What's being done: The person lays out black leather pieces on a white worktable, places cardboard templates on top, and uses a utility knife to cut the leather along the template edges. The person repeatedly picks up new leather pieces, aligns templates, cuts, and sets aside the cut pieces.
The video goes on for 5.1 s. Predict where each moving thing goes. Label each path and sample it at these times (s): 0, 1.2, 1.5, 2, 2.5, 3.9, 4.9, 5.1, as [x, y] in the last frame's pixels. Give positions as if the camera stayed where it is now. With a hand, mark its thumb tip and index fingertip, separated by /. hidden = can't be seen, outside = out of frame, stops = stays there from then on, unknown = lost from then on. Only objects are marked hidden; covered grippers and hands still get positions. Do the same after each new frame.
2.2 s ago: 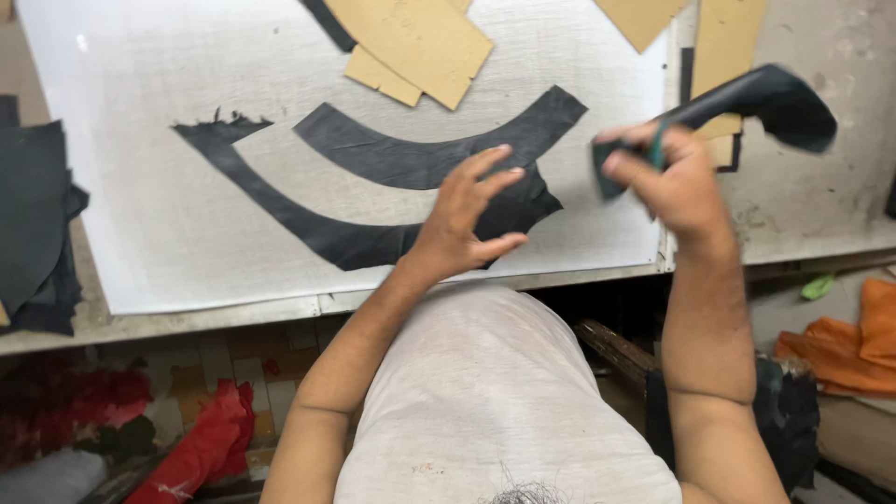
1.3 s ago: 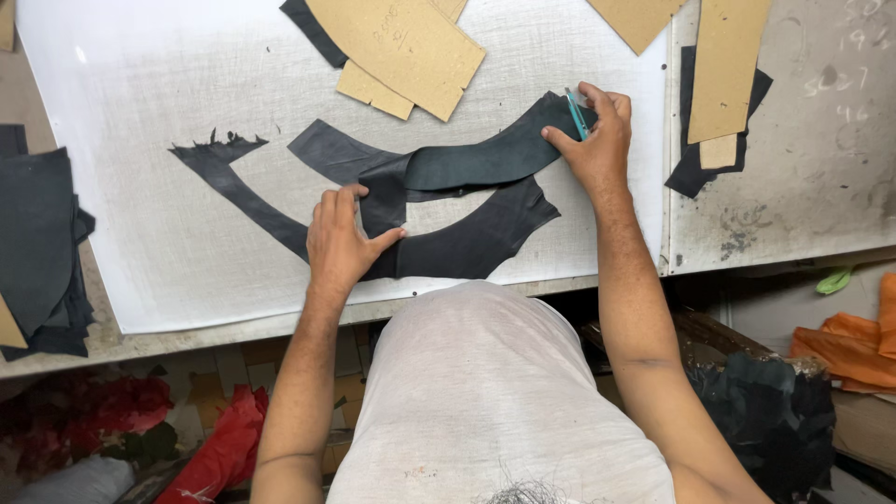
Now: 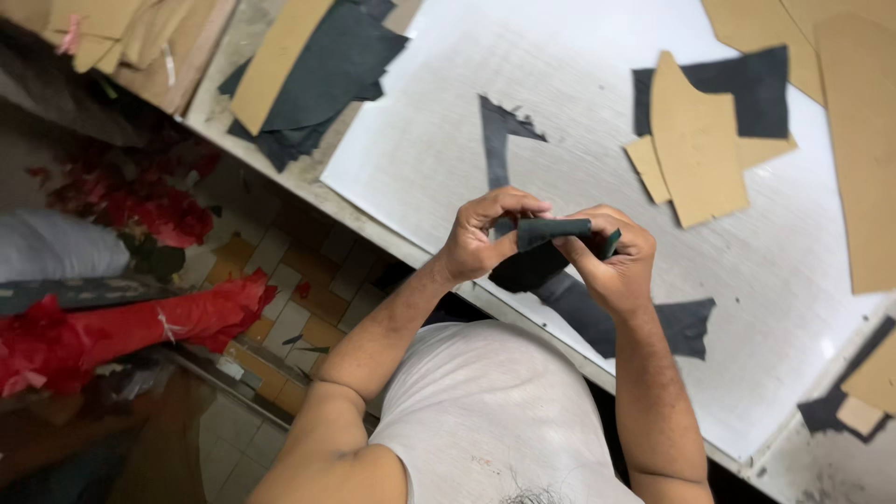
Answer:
teal utility knife: [610, 244] [531, 236] [546, 259] [430, 162] [372, 149] [756, 332] [874, 444] [661, 293]
curved dark green-black leather strip: [549, 230] [356, 78] hidden hidden hidden hidden hidden hidden
long ragged black leather offcut: [567, 298] [567, 298] [567, 298] [567, 298] [567, 298] [563, 254] [490, 224] [471, 199]
long cardboard template with hole: [280, 59] [302, 36] [340, 34] [374, 48] [395, 65] [295, 58] stops
small narrow pale template: [860, 414] [860, 414] [860, 414] [860, 414] [860, 414] [860, 414] outside [595, 264]
left hand: [539, 234]/[547, 210] [272, 81]/[258, 69] [297, 45]/[292, 26] [300, 108]/[293, 99] [274, 115]/[267, 104] [568, 255]/[571, 239] [452, 178]/[440, 154] [454, 175]/[441, 156]
right hand: [551, 236]/[555, 225] [503, 225]/[503, 217] [522, 248]/[521, 238] [411, 173]/[401, 145] [392, 163]/[356, 113] [733, 320]/[744, 320] outside [639, 282]/[645, 271]

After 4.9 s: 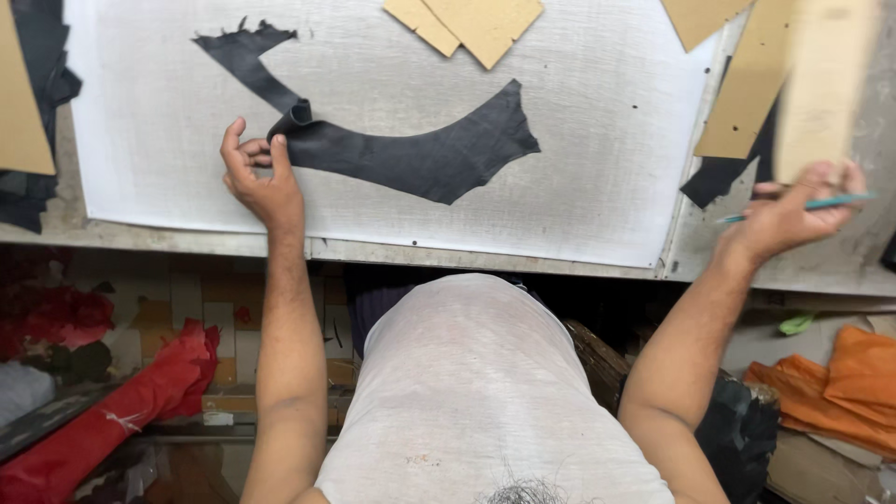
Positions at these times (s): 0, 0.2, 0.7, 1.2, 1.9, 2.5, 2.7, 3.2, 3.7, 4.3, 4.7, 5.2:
teal utility knife: [805, 207] [551, 158] [497, 159] [504, 152] [512, 142] [537, 223] [437, 194] [495, 176] [547, 159] [533, 224] [542, 227] [548, 227]
long ragged black leather offcut: [378, 157] [338, 136] stops
small narrow pale template: [822, 87] [475, 162] [424, 147] [411, 150] [442, 149] [486, 147] [487, 159] [489, 161] [476, 161] [484, 150] [529, 170] [560, 192]
small narrow black leather piece: hidden hidden hidden hidden hidden hidden hidden hidden hidden hidden [445, 168] [466, 184]
left hand: [279, 142]/[243, 123] [272, 139]/[237, 127] [389, 199]/[370, 164] [415, 218]/[389, 173] [466, 189]/[479, 143] [465, 137]/[498, 131] [487, 138]/[518, 134] [472, 144]/[517, 137] [469, 146]/[507, 139] [478, 172]/[479, 121] [532, 189]/[535, 168] [437, 206]/[430, 188]
right hand: [824, 165]/[835, 162] [528, 157]/[529, 140] [479, 158]/[486, 142] [350, 154]/[332, 139] [510, 153]/[512, 129] [541, 219]/[530, 204] [433, 205]/[432, 180] [440, 215]/[430, 191] [498, 173]/[482, 168] [524, 243]/[534, 224] [508, 220]/[532, 194] [530, 200]/[541, 192]

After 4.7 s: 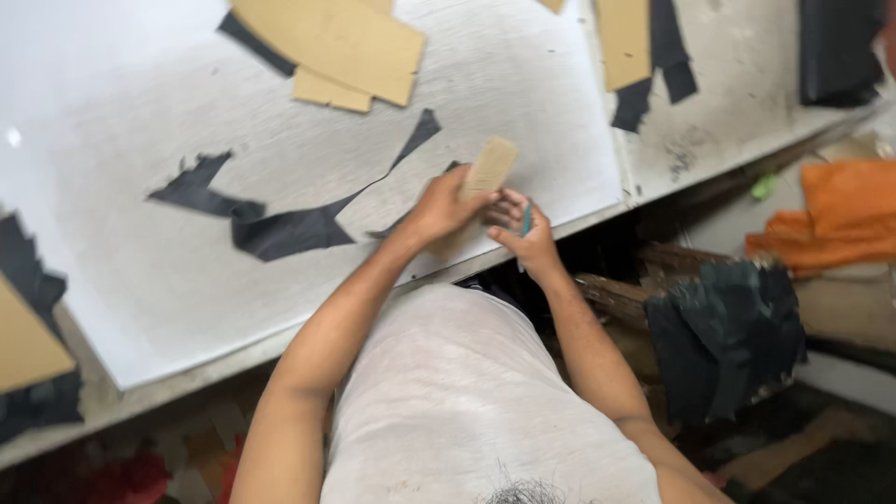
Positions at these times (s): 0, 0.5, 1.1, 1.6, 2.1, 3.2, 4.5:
teal utility knife: [525, 220] [526, 221] [553, 135] [575, 67] [608, 94] stops
small narrow pale template: [484, 175] [505, 187] [697, 26] [708, 76] stops
small narrow black leather piece: [413, 213] [420, 227] [665, 61] [691, 78] stops
large ragged black leather piece: hidden hidden hidden hidden hidden [765, 336] [375, 227]
pointed curved cardboard template: [343, 39] [343, 39] [343, 39] [343, 39] [286, 50] hidden [262, 123]
notched cardboard strip template: [330, 92] [330, 92] [330, 92] [330, 92] [319, 100] hidden [232, 135]
angular black leather panel: [255, 45] [255, 45] [255, 45] [255, 45] outside hidden [157, 206]
left hand: [499, 195]/[491, 175] [426, 251]/[412, 239] [238, 247]/[221, 233] [424, 203]/[408, 156] [324, 118]/[282, 76] [401, 231]/[387, 207] [448, 296]/[436, 259]
right hand: [493, 228]/[500, 196] [501, 203]/[507, 191] [700, 57]/[718, 36] [569, 79]/[582, 55] [484, 199]/[481, 166] [820, 371]/[820, 369] [455, 255]/[459, 226]

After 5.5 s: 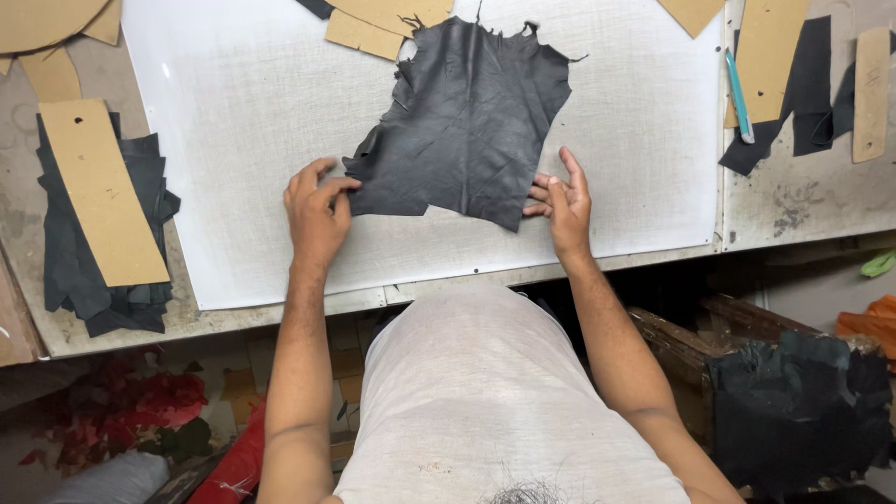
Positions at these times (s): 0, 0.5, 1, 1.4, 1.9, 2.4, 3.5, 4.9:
teal utility knife: [738, 95] [738, 95] [738, 95] [738, 95] [738, 95] [738, 95] [736, 78] [654, 152]
large ragged black leather piece: [462, 133] [441, 146] [377, 147] [374, 189] [378, 141] [402, 148] [406, 151] [391, 126]
left hand: [342, 192]/[353, 184] [338, 186]/[333, 183] [373, 215]/[341, 211] [324, 198]/[301, 192] [335, 190]/[303, 155] [399, 184]/[385, 149] [434, 153]/[352, 91] [33, 128]/[19, 104]
right hand: [553, 180]/[563, 151] [467, 233]/[466, 221] [495, 130]/[513, 101] [462, 167]/[455, 161] [467, 131]/[473, 103] [500, 163]/[508, 148] [736, 95]/[740, 73] [663, 156]/[668, 128]

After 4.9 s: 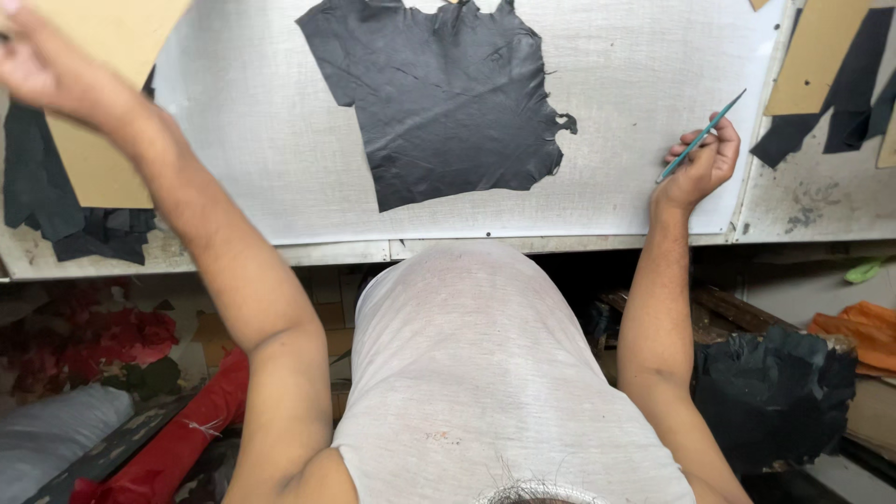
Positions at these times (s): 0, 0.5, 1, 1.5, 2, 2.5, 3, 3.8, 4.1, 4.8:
teal utility knife: [701, 136] [545, 159] [538, 156] [551, 163] [549, 155] [341, 99] [434, 98] [550, 97] [553, 184] hidden
wide tapered cardboard template: [112, 35] [447, 158] [448, 135] [458, 139] [455, 135] [451, 136] [454, 129] [463, 141] [465, 131] [507, 152]
left hand: outside [374, 164]/[371, 137] [394, 186]/[381, 165] [420, 182]/[410, 164] [477, 184]/[472, 147] [474, 181]/[462, 150] [477, 177]/[463, 153] [490, 179]/[512, 106] [490, 176]/[512, 101] [458, 150]/[535, 104]
right hand: [704, 142]/[716, 113] [522, 167]/[526, 138] [518, 167]/[532, 150] [531, 164]/[534, 148] [528, 168]/[532, 153] [408, 118]/[388, 102] [401, 108]/[381, 96] [546, 115]/[545, 90] [547, 215]/[545, 195] [412, 161]/[414, 152]

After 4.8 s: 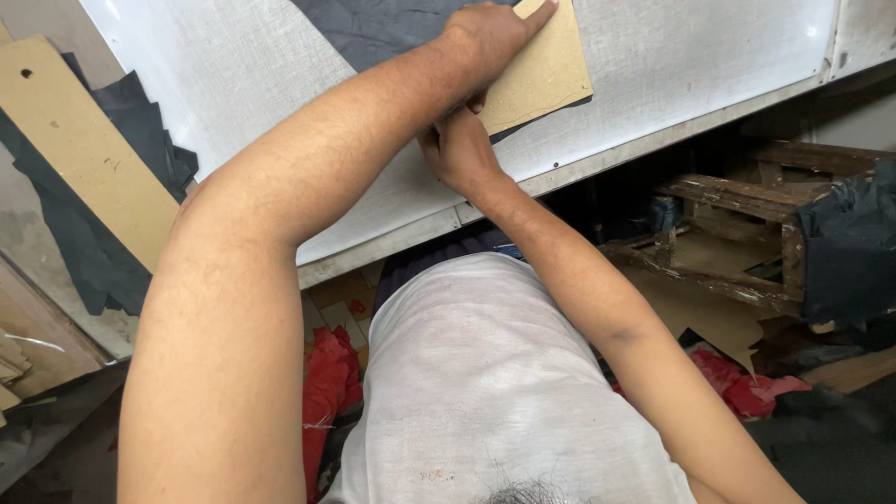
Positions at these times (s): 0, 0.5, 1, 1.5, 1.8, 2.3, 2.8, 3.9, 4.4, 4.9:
teal utility knife: hidden hidden [523, 131] [509, 142] [503, 147] [490, 157] hidden [584, 75] [693, 91] [699, 99]
wide tapered cardboard template: [529, 73] [529, 79] [525, 72] [507, 80] [526, 74] [564, 93] [574, 99] outside hidden hidden
tapered black leather panel: hidden hidden hidden hidden hidden hidden hidden [480, 116] [537, 97] [537, 97]
angular black leather panel: hidden hidden hidden hidden hidden hidden hidden outside outside [315, 7]
left hand: [471, 92]/outside [496, 76]/outside [486, 81]/outside [492, 81]/[559, 5] [509, 76]/outside [524, 103]/[590, 37] [547, 91]/[602, 42] [96, 99]/[22, 68] unknown
right hand: [423, 127]/[423, 115] [455, 194]/[437, 162] [456, 158]/[442, 151] [624, 103]/[605, 97] [515, 172]/[483, 149] [487, 167]/[491, 138] [494, 170]/[496, 139] [547, 95]/[571, 90] [653, 82]/[659, 59] [671, 70]/[667, 57]

